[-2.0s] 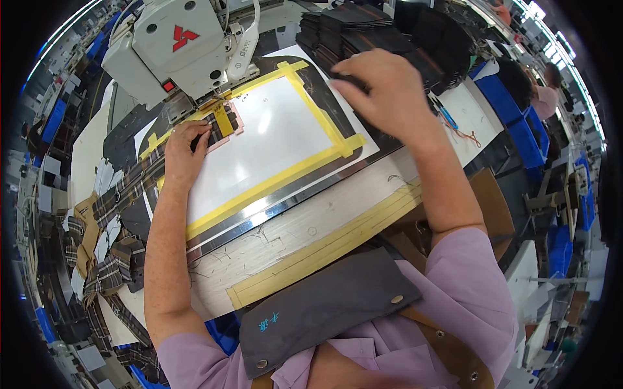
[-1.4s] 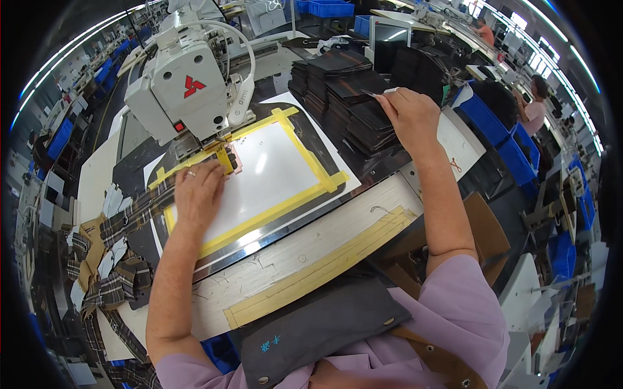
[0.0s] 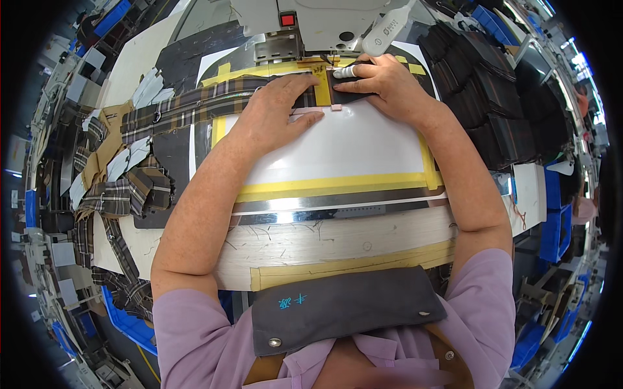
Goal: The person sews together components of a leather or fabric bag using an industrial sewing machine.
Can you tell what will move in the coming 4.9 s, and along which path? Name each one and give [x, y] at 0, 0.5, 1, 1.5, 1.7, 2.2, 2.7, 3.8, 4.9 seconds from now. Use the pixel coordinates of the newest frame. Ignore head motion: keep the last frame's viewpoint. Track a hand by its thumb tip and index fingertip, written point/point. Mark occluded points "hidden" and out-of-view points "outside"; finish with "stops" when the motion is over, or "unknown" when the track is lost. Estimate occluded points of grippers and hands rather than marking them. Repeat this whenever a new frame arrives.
brown plaid fabric strip with metal rings: [185, 109] [189, 103] [195, 100] [190, 96] [190, 92] [181, 95] [179, 103] [172, 121] [192, 109]
dark striped fabric panel: [350, 92] [352, 90] [341, 89] [330, 76] [327, 68] [329, 62] [328, 83] [53, 170] [114, 137]
left hand: [323, 114]/[315, 88] [330, 131]/[333, 92] [327, 132]/[329, 90] [319, 110]/[306, 71] [317, 101]/[304, 66] [300, 86]/[290, 58] [258, 82]/[239, 67] [119, 96]/[118, 89] [305, 79]/[287, 72]
right hand: [362, 92]/[339, 88] [359, 85]/[340, 85] [343, 89]/[336, 88] [336, 72]/[328, 70] [330, 61]/[324, 57] [330, 57]/[327, 49] [346, 83]/[327, 78] [319, 141]/[297, 140] [343, 112]/[338, 97]

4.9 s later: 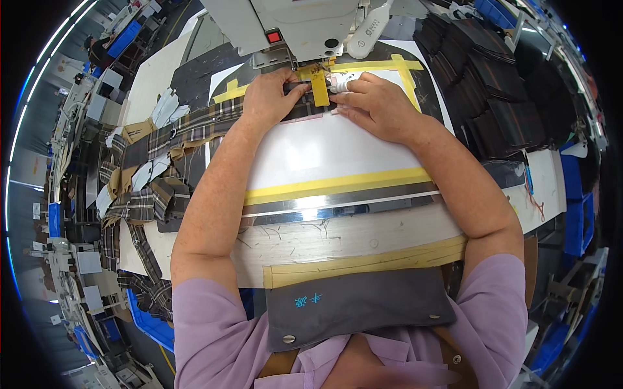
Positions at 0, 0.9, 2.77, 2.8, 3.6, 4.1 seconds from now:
brown plaid fabric strip with metal rings: [204, 124] [208, 119] [192, 89] [197, 88] [259, 113] [266, 119]
dark striped fabric panel: [135, 153] [139, 148] [232, 187] [264, 185] [430, 82] [362, 96]
left hand: [307, 88]/[290, 83] [301, 84]/[291, 77] [174, 99]/[202, 104] [183, 97]/[214, 99] [312, 146]/[323, 128] [348, 145]/[345, 134]
right hand: [344, 115]/[338, 102] [341, 115]/[342, 102] [304, 288]/[282, 262] [299, 301]/[273, 270] [415, 70]/[411, 63] [361, 110]/[350, 89]

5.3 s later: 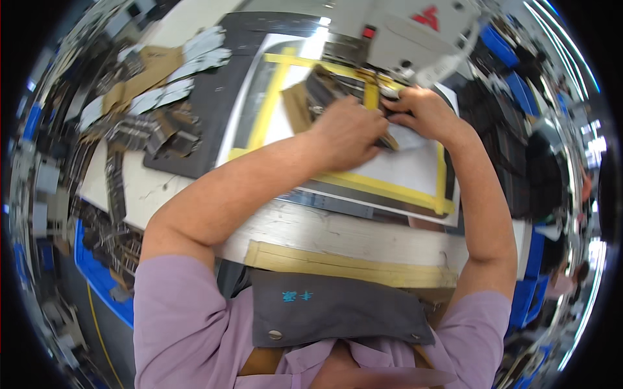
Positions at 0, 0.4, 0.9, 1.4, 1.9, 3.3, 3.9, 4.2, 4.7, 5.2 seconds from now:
brown plaid fabric strip with metal rings: [316, 97] [338, 95] [364, 96] [354, 80] [367, 99] [435, 309] hidden hidden hidden hidden
dark striped fabric panel: [397, 119] [409, 123] [411, 106] [410, 96] [404, 104] [440, 320] hidden hidden hidden hidden
brown plaid fabric strip with metal rings: hidden [138, 84] [138, 84] [140, 78] [151, 128] [316, 127] [269, 97] [249, 79] [270, 64] [267, 66]
left hand: [375, 150]/[377, 130] [386, 153]/[382, 135] [328, 82]/[326, 61] [181, 46]/[179, 41] [248, 57]/[248, 58] [310, 105]/[292, 102] [330, 115]/[313, 108] [339, 98]/[321, 90] [341, 87]/[323, 76] [341, 92]/[323, 80]
right hand: [394, 121]/[387, 105] [403, 124]/[395, 106] [403, 104]/[405, 92] [400, 96]/[400, 86] [393, 103]/[394, 88] [432, 315]/[438, 324] [514, 270]/[519, 260] [400, 155]/[398, 136] [377, 127]/[380, 107] [379, 129]/[380, 114]

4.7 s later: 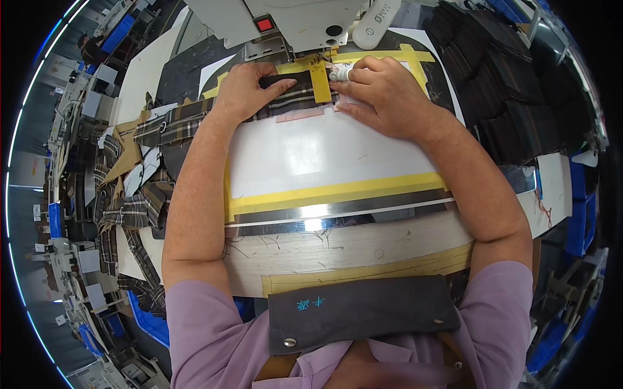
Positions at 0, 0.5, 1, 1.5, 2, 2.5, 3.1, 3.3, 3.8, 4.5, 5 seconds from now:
brown plaid fabric strip with metal rings: [190, 119] [189, 120] [189, 120] [195, 117] [193, 121] [179, 130] [181, 140] [188, 135] [188, 135] [185, 126] [182, 129]
dark striped fabric panel: hidden hidden hidden hidden [525, 130] [526, 134] [518, 128] [540, 135] [364, 134] [354, 88] [354, 89]
left hand: [291, 84]/[271, 81] [294, 88]/[274, 84] [294, 89]/[274, 83] [295, 85]/[275, 80] [288, 81]/[267, 81] [266, 91]/[257, 77] [276, 117]/[271, 100] [328, 127]/[332, 123] [342, 121]/[336, 135] [336, 133]/[334, 95] [338, 138]/[338, 96]
right hand: [344, 110]/[338, 86] [347, 112]/[343, 94] [346, 110]/[342, 93] [351, 107]/[345, 90] [504, 121]/[516, 114] [521, 131]/[526, 126] [531, 129]/[532, 122] [538, 126]/[545, 121] [381, 148]/[353, 125] [364, 83]/[339, 79] [363, 82]/[337, 77]

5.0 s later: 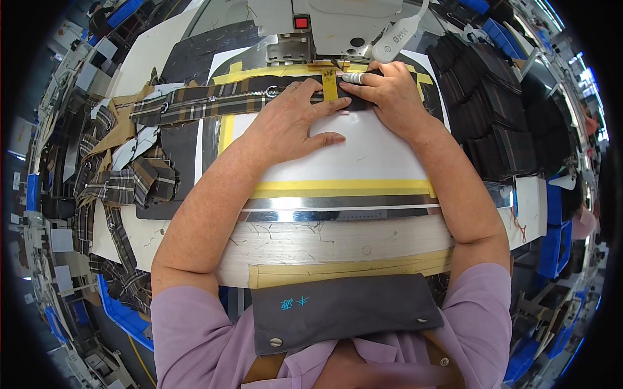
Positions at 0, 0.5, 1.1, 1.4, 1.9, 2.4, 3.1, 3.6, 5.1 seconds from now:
brown plaid fabric strip with metal rings: [197, 102] [200, 101] [171, 114] [162, 120] [162, 109] [176, 89] [178, 101] [144, 116] [199, 102]
dark striped fabric panel: [358, 98] [360, 97] [366, 91] [365, 90] [366, 70] [370, 63] [359, 90] [183, 73] [127, 120]
left hand: [338, 140]/[343, 102] [344, 140]/[342, 106] [351, 136]/[348, 102] [353, 135]/[349, 100] [335, 99]/[322, 72] [290, 67]/[265, 47] [266, 108]/[248, 84] [71, 46]/[97, 32] [300, 80]/[281, 82]
right hand: [367, 93]/[344, 84] [370, 96]/[347, 84] [380, 91]/[357, 82] [383, 92]/[357, 81] [383, 71]/[360, 60] [385, 63]/[366, 54] [378, 88]/[354, 78] [348, 150]/[335, 122] [347, 115]/[344, 99]

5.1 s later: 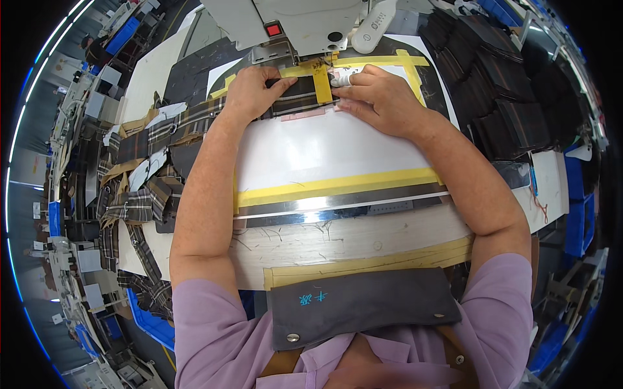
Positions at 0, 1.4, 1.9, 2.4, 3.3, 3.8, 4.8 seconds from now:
brown plaid fabric strip with metal rings: [198, 121] [201, 117] [198, 119] [189, 119] [177, 83] [270, 112] [307, 115]
dark striped fabric panel: [133, 147] [138, 144] [136, 146] [189, 124] [390, 94] [427, 82] [356, 87]
left hand: [293, 83]/[276, 87] [291, 83]/[275, 86] [291, 83]/[276, 85] [197, 131]/[182, 115] [142, 87]/[144, 67] [308, 149]/[324, 119] [288, 100]/[302, 89]
right hand: [344, 110]/[339, 94] [357, 106]/[348, 100] [356, 104]/[349, 99] [361, 80]/[362, 77] [300, 193]/[233, 180] [421, 62]/[407, 56] [374, 93]/[345, 88]

